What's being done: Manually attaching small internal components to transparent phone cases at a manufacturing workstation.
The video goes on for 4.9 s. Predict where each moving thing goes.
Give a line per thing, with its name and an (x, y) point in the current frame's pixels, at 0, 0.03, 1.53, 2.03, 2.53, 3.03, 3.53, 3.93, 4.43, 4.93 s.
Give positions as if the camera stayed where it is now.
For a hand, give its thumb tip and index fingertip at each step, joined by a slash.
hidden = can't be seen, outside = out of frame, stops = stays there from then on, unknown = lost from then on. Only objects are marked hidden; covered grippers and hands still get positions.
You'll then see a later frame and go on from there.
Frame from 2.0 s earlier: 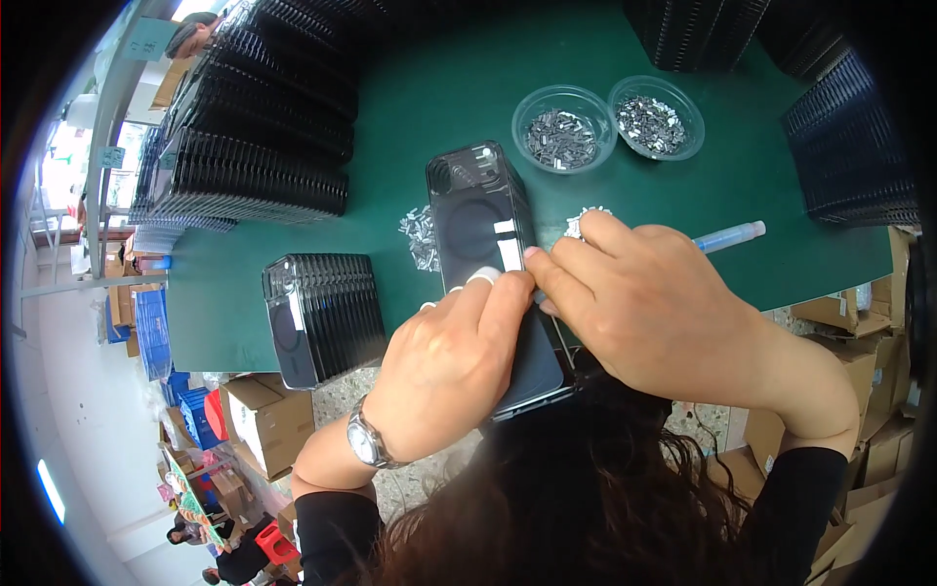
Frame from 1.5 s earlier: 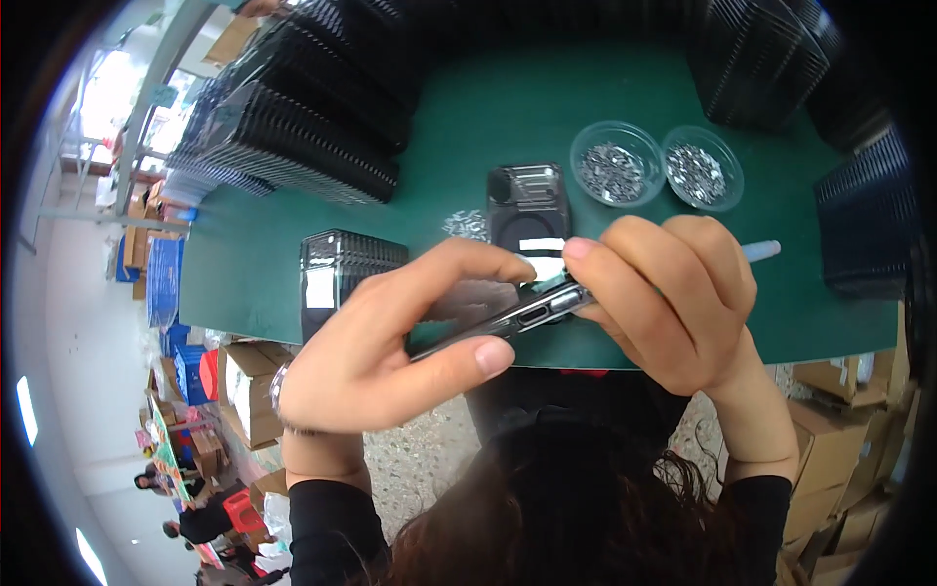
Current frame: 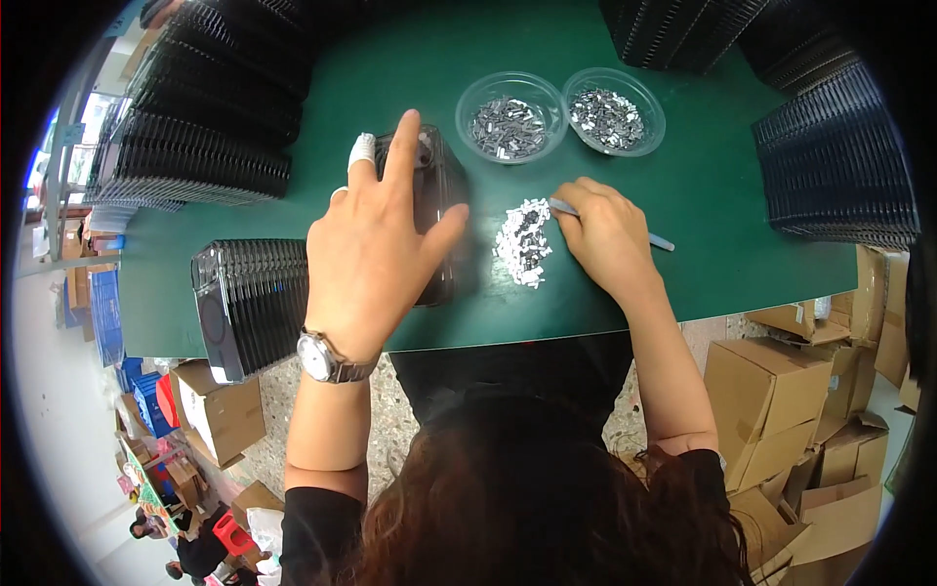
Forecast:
light blue pen-like tool: (612, 224) (613, 223) (540, 228) (578, 228) (588, 106) (549, 104) (516, 218) (528, 223) (549, 239) (508, 236)
transparent dark phone case: (425, 214) (426, 214) (411, 326) (448, 313) (397, 370) (374, 342) (423, 326) (438, 331) (432, 324) (356, 317)
left hand: (459, 207)/(407, 114) (452, 205)/(403, 114) (421, 265)/(408, 264) (426, 274)/(425, 261) (383, 322)/(388, 301) (358, 302)/(360, 287) (406, 273)/(402, 266) (422, 275)/(412, 271) (420, 283)/(405, 280) (365, 334)/(363, 276)
right hand: (559, 209)/(562, 206) (560, 209)/(563, 206) (477, 270)/(455, 234) (495, 263)/(479, 234) (527, 121)/(531, 106) (515, 122)/(522, 115) (480, 263)/(441, 250) (477, 255)/(464, 246) (472, 271)/(453, 244) (428, 261)/(393, 222)

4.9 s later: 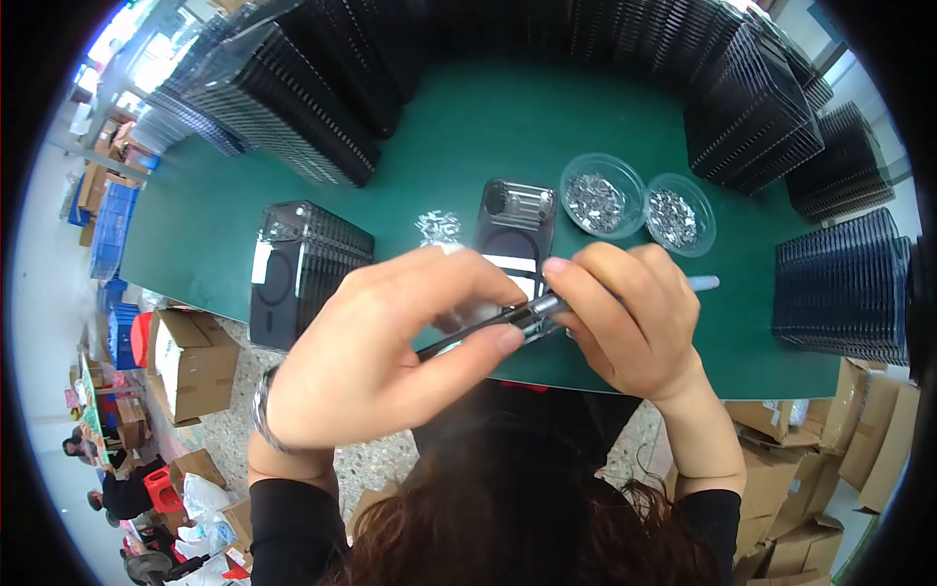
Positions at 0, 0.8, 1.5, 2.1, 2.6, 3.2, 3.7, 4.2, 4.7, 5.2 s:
light blue pen-like tool: (630, 294) (654, 317) (644, 327) (645, 310) (677, 301) (617, 316) (618, 333) (665, 354) (639, 348) (643, 350)
transparent dark phone case: (490, 322) (270, 278) stops
transparent dark phone case: (514, 246) (514, 246) (528, 255) (402, 280) (510, 370) (547, 371) (545, 391) (547, 394) (556, 382) (545, 389)
left hand: (496, 339)/(502, 290) (298, 304)/(243, 256) (542, 263)/(514, 165) (363, 266)/(373, 215) (509, 321)/(515, 311) (556, 320)/(553, 315) (558, 347)/(545, 342) (556, 358)/(548, 350) (533, 348)/(537, 339) (532, 361)/(527, 345)
right hand: (554, 295)/(550, 257) (641, 295)/(640, 279) (613, 306)/(609, 290) (610, 291)/(614, 287) (630, 299)/(632, 297) (596, 320)/(589, 307) (587, 343)/(585, 331) (604, 367)/(584, 314) (569, 346)/(570, 314) (586, 361)/(567, 322)

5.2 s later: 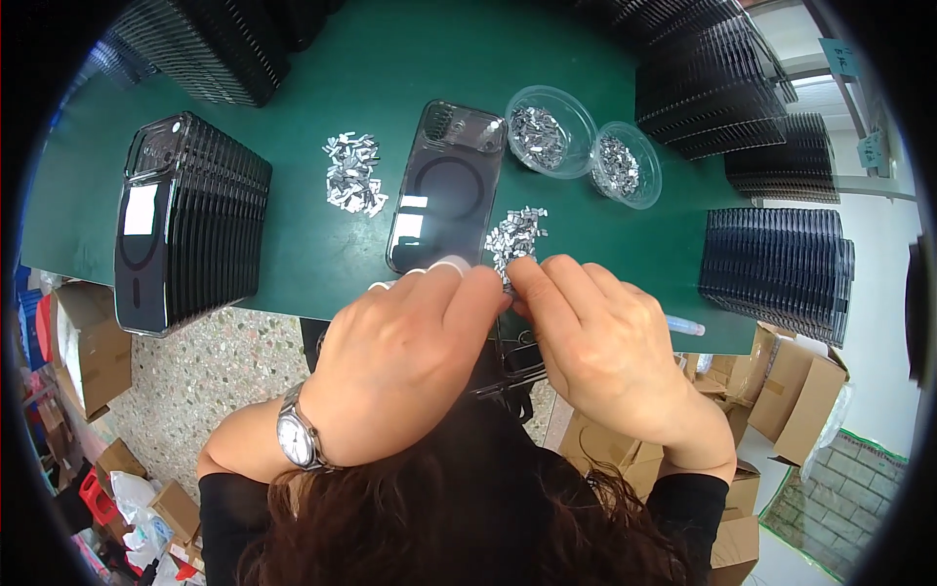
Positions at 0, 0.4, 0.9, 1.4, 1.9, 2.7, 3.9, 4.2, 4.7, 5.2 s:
light blue pen-like tool: (608, 308) (615, 316) (637, 168) (570, 138) (576, 216) (543, 250) (584, 255) (585, 256) (616, 273) (618, 277)
transparent dark phone case: (490, 349) (493, 362) (430, 373) (398, 337) (449, 320) (466, 321) (469, 300) (471, 308) (493, 322) (503, 316)
left hand: (477, 317)/(474, 299) (475, 338)/(488, 306) (420, 317)/(425, 296) (369, 285)/(373, 268) (443, 265)/(438, 257) (464, 259)/(456, 255) (450, 258)/(448, 252) (439, 252)/(438, 251) (467, 272)/(469, 270) (469, 274)/(482, 261)
right hand: (537, 316)/(520, 270) (552, 338)/(530, 263) (602, 177)/(601, 147) (550, 148)/(552, 138) (522, 241)/(525, 228) (517, 261)/(511, 243) (503, 258)/(504, 234) (498, 254)/(501, 222) (530, 274)/(525, 220) (533, 260)/(552, 256)

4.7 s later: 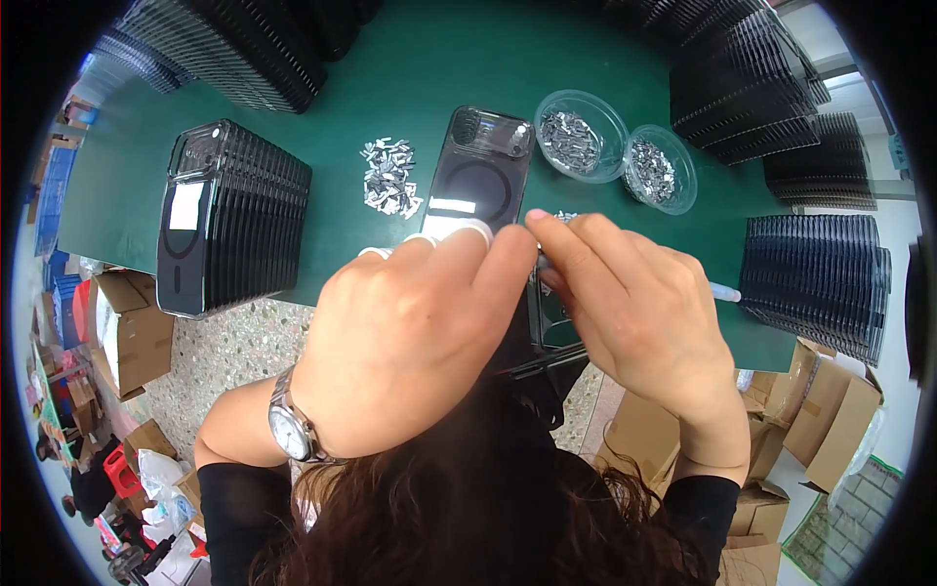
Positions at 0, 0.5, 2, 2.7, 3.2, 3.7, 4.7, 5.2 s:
light blue pen-like tool: (638, 277) (642, 281) (639, 282) (619, 266) (608, 255) (651, 268) (580, 276) (605, 282)
transparent dark phone case: (512, 322) (524, 317) (189, 218) (178, 217) stops
transparent dark phone case: (477, 185) (477, 185) (477, 185) (485, 190) (356, 238) (484, 323) (492, 339) (493, 339)
left hand: (488, 271)/(489, 268) (492, 274)/(503, 261) (228, 276)/(153, 198) (502, 189)/(497, 86) (294, 215)/(312, 159) (479, 268)/(487, 253) (512, 288)/(490, 287) (504, 285)/(484, 285)
right hand: (553, 276)/(546, 221) (557, 263)/(575, 258) (633, 267)/(632, 254) (579, 236)/(582, 232) (585, 237)/(586, 231) (601, 269)/(607, 261) (547, 294)/(542, 267) (556, 291)/(547, 261)

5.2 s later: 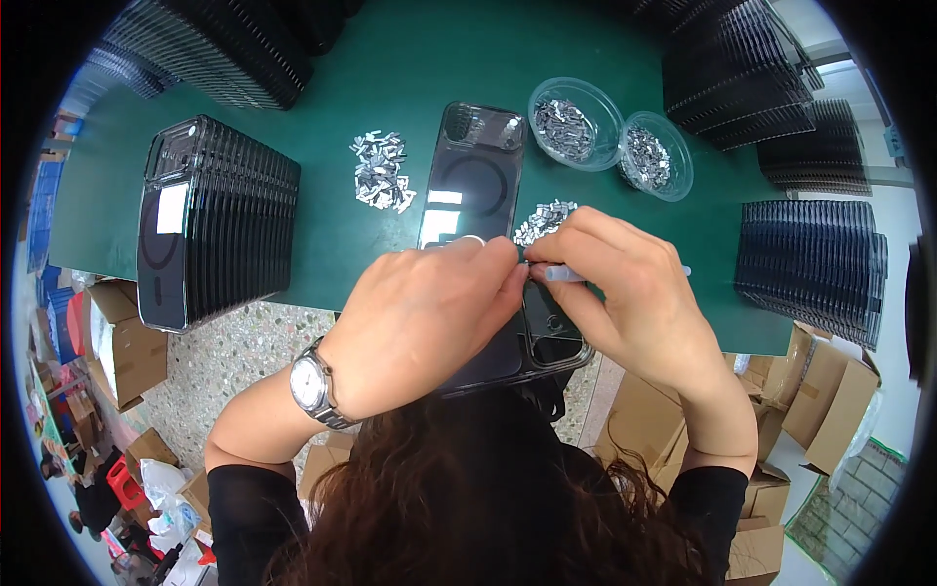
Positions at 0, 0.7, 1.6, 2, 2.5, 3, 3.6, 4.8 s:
light blue pen-like tool: (608, 272) (592, 285) (613, 271) (629, 147) (638, 148) (623, 249) (584, 239) (615, 241)
transparent dark phone case: (495, 334) (496, 346) (495, 331) (461, 343) (471, 309) (501, 310) (506, 309) (502, 290)
left hand: (505, 278)/(484, 280) (511, 294)/(511, 278) (484, 287)/(489, 267) (436, 291)/(447, 276) (463, 261)/(464, 249) (500, 253)/(494, 239) (507, 253)/(507, 240) (473, 232)/(483, 222)
right hand: (558, 283)/(549, 254) (559, 289)/(551, 269) (539, 282)/(541, 250) (579, 147)/(579, 134) (597, 162)/(597, 162) (552, 265)/(563, 257) (555, 252)/(563, 239) (526, 234)/(537, 217)

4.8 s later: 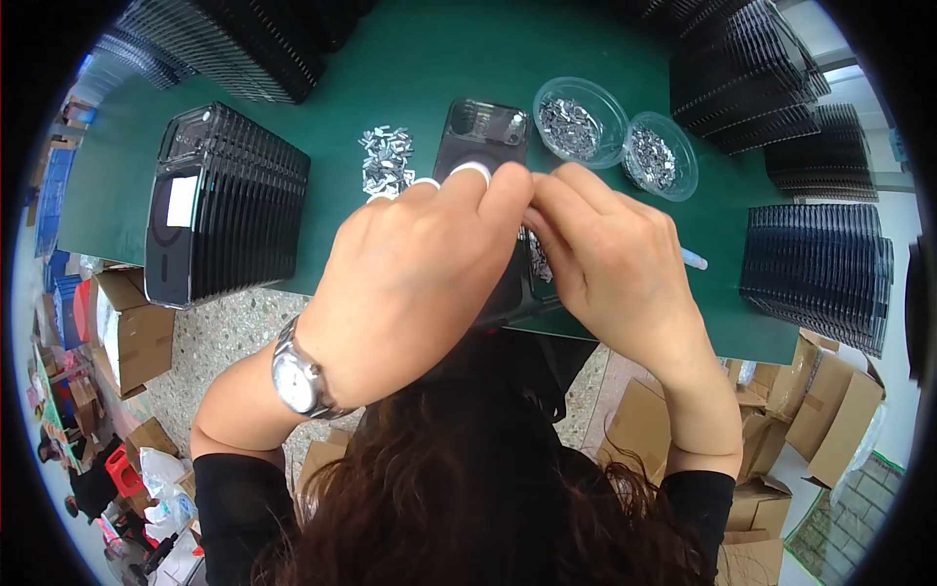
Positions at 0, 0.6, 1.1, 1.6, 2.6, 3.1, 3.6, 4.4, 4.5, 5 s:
light blue pen-like tool: (615, 234) (610, 171) (637, 231) (624, 259) (610, 260) (609, 263) (615, 272) (624, 287) (622, 282) (613, 253)
transparent dark phone case: (505, 286) (383, 232) (155, 209) (179, 194) (169, 186) (173, 194) (179, 215) (176, 161) (173, 161) (158, 165)
stack of dark phone cases: (225, 205) (225, 205) (225, 205) (225, 205) (225, 205) (225, 205) (233, 208) (230, 170) (227, 173) (216, 182)
left hand: (476, 223)/(485, 212) (379, 288)/(367, 183) (206, 239)/(144, 202) (227, 146)/(155, 103) (211, 152)/(150, 107) (208, 196)/(147, 145) (305, 302)/(218, 292) (288, 245)/(214, 236) (283, 242)/(211, 235) (291, 291)/(235, 279)
right hand: (527, 227)/(538, 210) (584, 176)/(596, 119) (628, 219)/(622, 193) (612, 247)/(616, 227) (598, 252)/(601, 236) (598, 255)/(600, 240) (594, 253)/(597, 239) (593, 256)/(597, 244) (590, 251)/(595, 239) (582, 226)/(584, 220)

